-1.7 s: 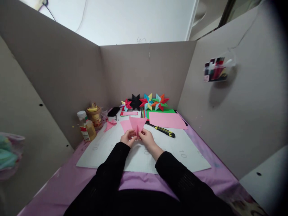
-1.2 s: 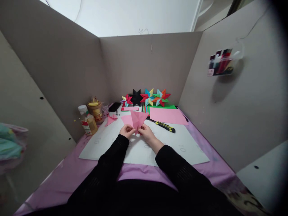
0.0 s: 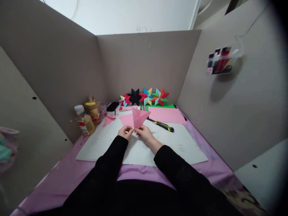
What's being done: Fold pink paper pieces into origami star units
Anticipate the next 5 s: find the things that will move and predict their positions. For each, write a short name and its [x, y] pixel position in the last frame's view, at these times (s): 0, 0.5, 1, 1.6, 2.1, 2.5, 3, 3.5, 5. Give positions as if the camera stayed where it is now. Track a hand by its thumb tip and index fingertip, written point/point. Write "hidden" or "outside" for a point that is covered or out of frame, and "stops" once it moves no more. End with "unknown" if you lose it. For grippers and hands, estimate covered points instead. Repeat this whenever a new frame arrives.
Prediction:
folded pink origami paper: [139, 118] [136, 119] [136, 121] [143, 123] [144, 121] [148, 120] [147, 120] [145, 120] [137, 121]

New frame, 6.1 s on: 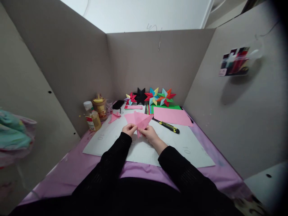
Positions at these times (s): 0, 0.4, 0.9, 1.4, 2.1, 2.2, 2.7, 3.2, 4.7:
folded pink origami paper: [142, 121] [142, 122] [144, 125] [141, 122] [134, 118] [126, 115] [137, 117] [135, 117] [130, 123]
left hand: [138, 126]/[136, 128] [138, 126]/[137, 129] [141, 129]/[138, 132] [138, 127]/[136, 130] [133, 123]/[131, 127] [129, 121]/[128, 126] [139, 127]/[137, 130] [134, 124]/[132, 127] [131, 123]/[130, 126]
right hand: [139, 129]/[141, 132] [139, 129]/[140, 131] [143, 126]/[143, 125] [139, 128]/[140, 129] [136, 133]/[139, 135] [136, 134]/[138, 135] [139, 130]/[141, 133] [137, 131]/[139, 133] [137, 134]/[139, 136]

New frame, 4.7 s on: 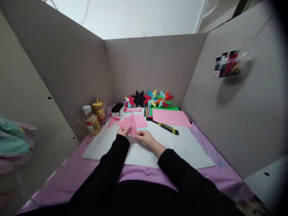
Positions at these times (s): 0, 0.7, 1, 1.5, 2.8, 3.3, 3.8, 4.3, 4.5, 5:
folded pink origami paper: [129, 125] [135, 122] [139, 124] [137, 133] [136, 129] [142, 127] [141, 126] [139, 124] stops
left hand: [131, 126]/[129, 129] [128, 124]/[126, 124] [127, 123]/[126, 124] [130, 126]/[129, 126] [134, 128]/[133, 125] [135, 131]/[136, 126] [137, 131]/[136, 127] [136, 130]/[135, 127] [136, 130]/[136, 128] [135, 129]/[133, 127]
right hand: [136, 137]/[139, 138] [149, 122]/[149, 123] [150, 123]/[152, 125] [147, 128]/[149, 129] [141, 132]/[137, 128] [145, 128]/[144, 125] [145, 129]/[144, 127] [144, 128]/[144, 126] [144, 126]/[145, 127] [144, 126]/[146, 127]

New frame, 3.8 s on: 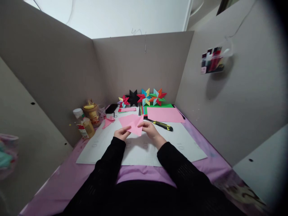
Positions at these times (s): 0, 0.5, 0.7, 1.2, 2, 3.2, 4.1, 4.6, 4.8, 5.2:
folded pink origami paper: [136, 126] [134, 124] [135, 124] [136, 123] [135, 124] [132, 128] [135, 135] [128, 132] [124, 129] [126, 127]
left hand: [131, 131]/[130, 127] [131, 131]/[130, 128] [131, 131]/[131, 129] [129, 129]/[127, 128] [131, 129]/[125, 126] [131, 129]/[130, 133] [135, 133]/[134, 132] [128, 128]/[126, 130] [123, 126]/[122, 129] [123, 126]/[121, 130]
right hand: [140, 129]/[139, 127] [139, 127]/[138, 126] [138, 126]/[139, 126] [139, 126]/[141, 127] [140, 125]/[144, 123] [138, 127]/[140, 131] [138, 129]/[140, 132] [134, 134]/[136, 136] [133, 135]/[136, 137] [137, 131]/[138, 133]

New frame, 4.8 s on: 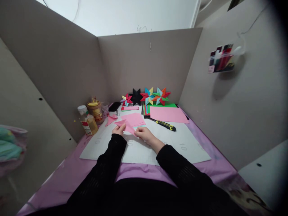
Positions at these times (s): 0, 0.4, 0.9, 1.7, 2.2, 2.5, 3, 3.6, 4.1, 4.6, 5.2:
folded pink origami paper: [126, 127] [128, 125] [136, 131] [137, 134] [136, 133] [136, 132] [136, 124] [147, 119] [137, 134] [137, 131] [135, 130]
left hand: [125, 124]/[125, 127] [125, 124]/[123, 128] [134, 129]/[133, 131] [134, 129]/[133, 132] [133, 128]/[132, 133] [130, 126]/[131, 130] [138, 132]/[137, 135] [135, 130]/[135, 133] [130, 125]/[133, 126] [134, 129]/[132, 129] [134, 131]/[135, 130]
right hand: [135, 133]/[138, 135] [139, 129]/[140, 131] [139, 128]/[141, 130] [139, 128]/[142, 131] [140, 127]/[142, 131] [141, 126]/[142, 129] [140, 125]/[140, 128] [146, 120]/[149, 124] [138, 128]/[142, 133] [139, 127]/[141, 130] [138, 129]/[137, 130]

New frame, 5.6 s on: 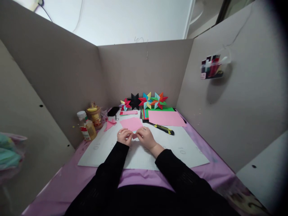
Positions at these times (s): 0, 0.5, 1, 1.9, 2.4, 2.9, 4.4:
folded pink origami paper: [135, 136] [132, 132] [132, 128] [136, 129] [137, 133] [133, 128] [132, 129]
left hand: [133, 134]/[133, 134] [123, 129]/[124, 131] [127, 130]/[119, 123] [129, 132]/[127, 127] [128, 131]/[128, 129] [123, 128]/[123, 136] [130, 131]/[126, 130]
right hand: [137, 134]/[136, 136] [141, 130]/[140, 131] [141, 129]/[140, 131] [142, 129]/[142, 131] [139, 129]/[139, 129] [138, 134]/[139, 133] [137, 132]/[138, 132]

